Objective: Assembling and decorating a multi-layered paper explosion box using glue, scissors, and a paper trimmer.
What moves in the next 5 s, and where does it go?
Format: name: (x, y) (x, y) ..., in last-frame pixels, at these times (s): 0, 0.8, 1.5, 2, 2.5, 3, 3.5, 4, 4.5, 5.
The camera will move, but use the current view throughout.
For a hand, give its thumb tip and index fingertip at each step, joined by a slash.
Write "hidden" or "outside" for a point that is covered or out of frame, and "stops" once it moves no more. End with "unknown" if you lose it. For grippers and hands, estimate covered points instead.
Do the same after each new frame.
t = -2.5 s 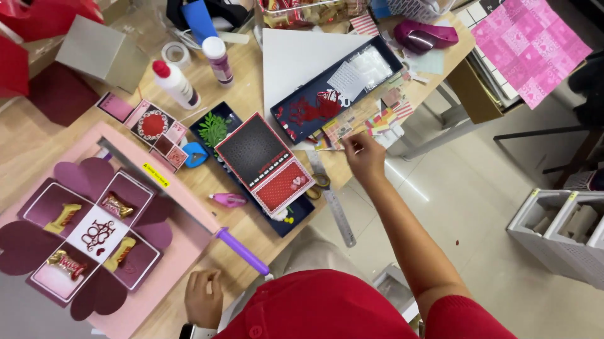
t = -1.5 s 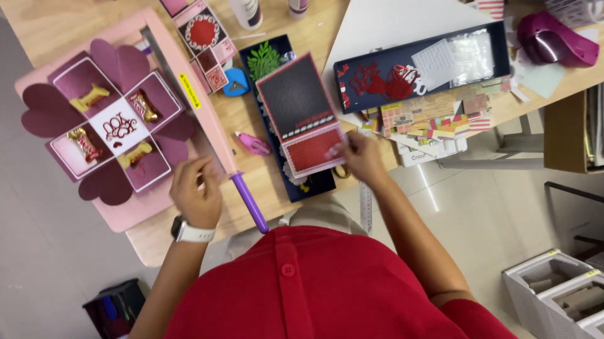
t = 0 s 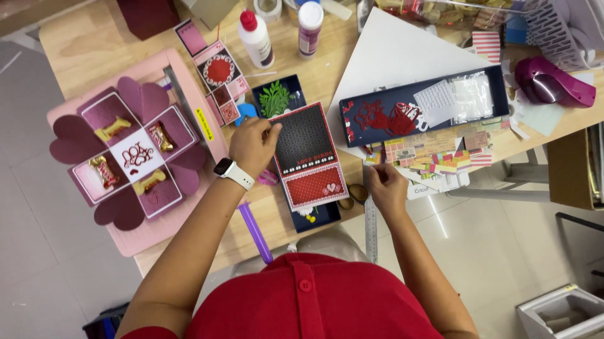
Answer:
white tape roll: (364, 13) (364, 13) (364, 13) (373, 22) outside (308, 100) (230, 200) (218, 252) (224, 258) (239, 271)
black and yellow scissors: (351, 193) (351, 193) (351, 193) (351, 193) (351, 193) (351, 193) (351, 193) (346, 192) (358, 204) (308, 292)
left hand: (282, 127)/(272, 133) (306, 110)/(301, 121) (249, 102)/(255, 104) (255, 151)/(260, 151) (211, 186)/(218, 187) (257, 154)/(244, 124) (209, 236)/(197, 213) (213, 273)/(206, 253) (211, 273)/(212, 255) (224, 295)/(229, 274)
right hand: (371, 168)/(372, 167) (408, 207)/(404, 216) (404, 189)/(401, 198) (371, 16)/(370, 10) outside (312, 95)/(308, 90) (277, 216)/(278, 204) (338, 199)/(348, 187) (353, 221)/(363, 208) (305, 323)/(304, 292)

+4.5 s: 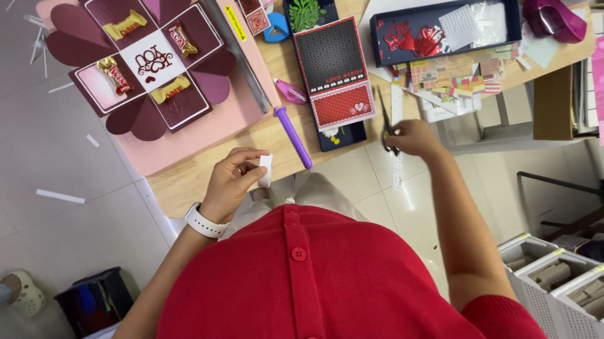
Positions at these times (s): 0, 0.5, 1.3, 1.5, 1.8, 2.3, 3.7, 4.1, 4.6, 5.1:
white tape roll: (265, 170) (289, 175) (300, 182) (300, 182) (305, 193) (309, 195) (315, 75) stops
black and yellow scissors: (388, 127) (364, 188) (343, 180) (342, 179) (340, 185) (344, 185) (383, 115) stops
small piece of white tape: hidden hidden hidden hidden hidden hidden (290, 106) (247, 133) (260, 120) (282, 108)
left hand: (268, 169)/(267, 153) (293, 180)/(297, 159) (302, 184)/(306, 164) (302, 185)/(306, 165) (307, 196)/(310, 176) (311, 193)/(315, 175) (291, 139)/(287, 104) (247, 167)/(236, 130) (260, 191)/(247, 158) (242, 159)/(239, 154)
right hand: (385, 141)/(391, 132) (367, 211)/(358, 190) (351, 207)/(343, 186) (352, 206)/(345, 185) (358, 215)/(348, 193) (362, 210)/(353, 193) (293, 104)/(293, 106) (254, 127)/(256, 132) (266, 123)/(268, 123) (287, 114)/(288, 113)

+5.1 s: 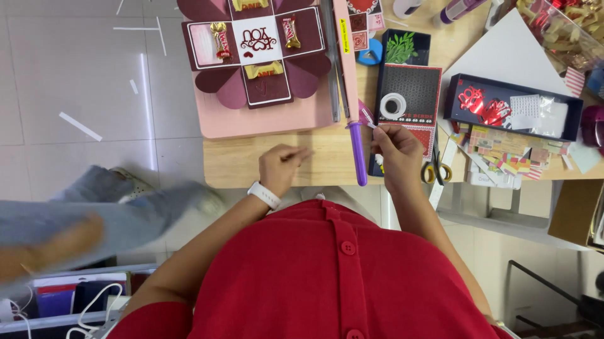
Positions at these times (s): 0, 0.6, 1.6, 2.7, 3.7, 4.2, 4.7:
small red foil heart: hidden (334, 123) hidden (376, 138) (353, 116) (325, 108) (284, 86)
small piece of white tape: (371, 124) (334, 122) (342, 124) (373, 136) (349, 115) hidden hidden
left hand: (306, 156)/(305, 151) (330, 124)/(329, 121) (336, 126)/(339, 124) (374, 145)/(373, 126) (341, 117)/(344, 110) (316, 124)/(323, 118) (268, 119)/(269, 108)
right hand: (374, 131)/(374, 131) (343, 126)/(342, 125) (342, 123)/(352, 101) (376, 140)/(379, 139) (386, 109)/(386, 105) (331, 111)/(329, 110) (294, 85)/(293, 86)

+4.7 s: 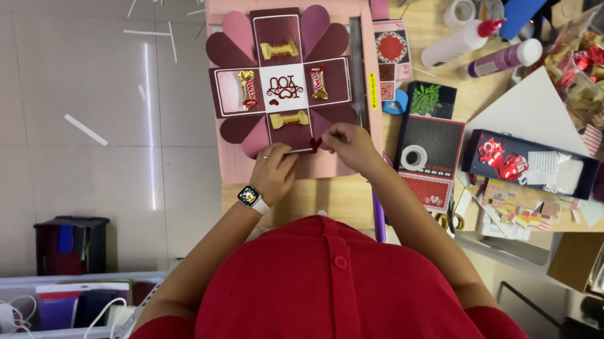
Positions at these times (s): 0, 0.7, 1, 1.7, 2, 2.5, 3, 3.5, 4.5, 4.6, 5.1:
small red foil heart: (316, 144) (295, 143) (294, 141) (296, 140) (295, 135) (281, 138) (267, 142) stops
maroon paper explosion box with chocolates: (283, 88) (283, 88) (283, 88) (283, 88) (283, 88) (283, 88) (283, 88) (286, 88) (271, 103) stops
left hand: (294, 167)/(296, 157) (275, 157)/(286, 146) (275, 153)/(287, 140) (277, 160)/(291, 135) (291, 158)/(294, 133) (306, 166)/(296, 133) (273, 171)/(254, 149) (215, 156)/(211, 152) (202, 134)/(189, 123) (203, 126)/(182, 111) (219, 104)/(205, 90)
right hand: (325, 139)/(323, 139) (298, 132)/(298, 131) (297, 129)/(299, 129) (299, 133)/(300, 130) (322, 163)/(322, 161) (340, 191)/(339, 189) (341, 208)/(341, 207) (359, 204)/(359, 203) (321, 197)/(315, 189) (338, 178)/(332, 169) (335, 144)/(331, 131)

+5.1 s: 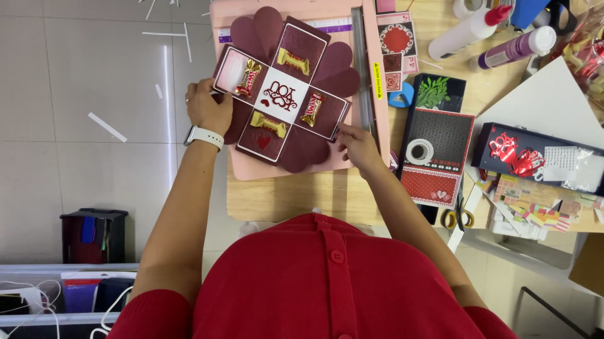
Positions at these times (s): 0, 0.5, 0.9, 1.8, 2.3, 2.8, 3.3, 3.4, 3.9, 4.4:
maroon paper explosion box with chocolates: (281, 96) (281, 94) (275, 97) (278, 102) (270, 97) (270, 92) (264, 95) (262, 96) (271, 123) (273, 119)
black and red patterned card: (437, 157) (437, 157) (437, 157) (436, 154) (477, 159) (481, 157) (482, 167) (489, 166) stops
small pink card with two patterned squares: (393, 73) (393, 73) (393, 73) (393, 73) (393, 73) (393, 73) (393, 73) (393, 73) (392, 71) (458, 92)
left hand: (228, 98)/(214, 85) (264, 106)/(263, 101) (212, 94)/(210, 94) (218, 117)/(219, 111) (209, 119)/(209, 111) (222, 119)/(213, 107) (222, 132)/(205, 126) (223, 139)/(206, 134) (243, 176)/(237, 169) (245, 175)/(238, 165)
right hand: (341, 137)/(337, 125) (326, 136)/(325, 114) (336, 155)/(335, 136) (463, 204)/(464, 202) (484, 221)/(481, 217) (488, 223)/(488, 219) (510, 206)/(524, 204) (511, 187)/(524, 183) (398, 74)/(407, 60) (471, 102)/(474, 94)

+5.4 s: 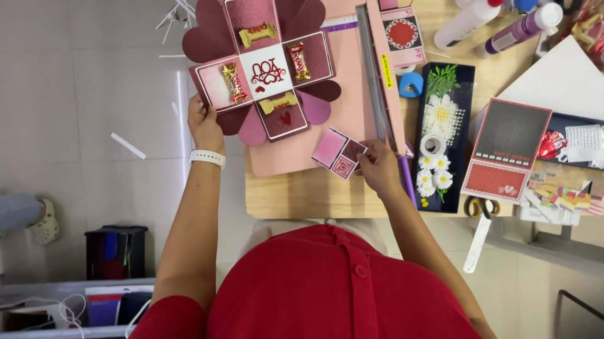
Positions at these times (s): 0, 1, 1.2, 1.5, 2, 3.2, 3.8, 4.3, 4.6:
maroon paper explosion box with chocolates: (266, 73) (275, 8) (282, 28) hidden hidden outside stops
small pink card with two patterned squares: (340, 153) (325, 146) (325, 146) (325, 146) (340, 94) (357, 56) (363, 54) stops
pink paper trimmer with purple handle: (316, 85) (313, 88) (308, 95) (314, 96) (306, 94) (317, 57) (321, 55) (320, 67) (319, 74)
left hand: (214, 103)/(210, 88) (220, 43)/(221, 20) (221, 35)/(216, 16) (249, 62)/(233, 44) (334, 119)/(338, 98) (349, 87)/(349, 55) (355, 80)/(357, 53) (355, 79)/(352, 54) (360, 81)/(355, 53)
right hand: (361, 153)/(361, 143) (394, 176)/(403, 150) (389, 184)/(400, 162) (387, 189)/(403, 163) (393, 194)/(401, 172) (455, 180)/(445, 133) (455, 177)/(445, 132) (435, 200)/(428, 160) (424, 195)/(425, 169)

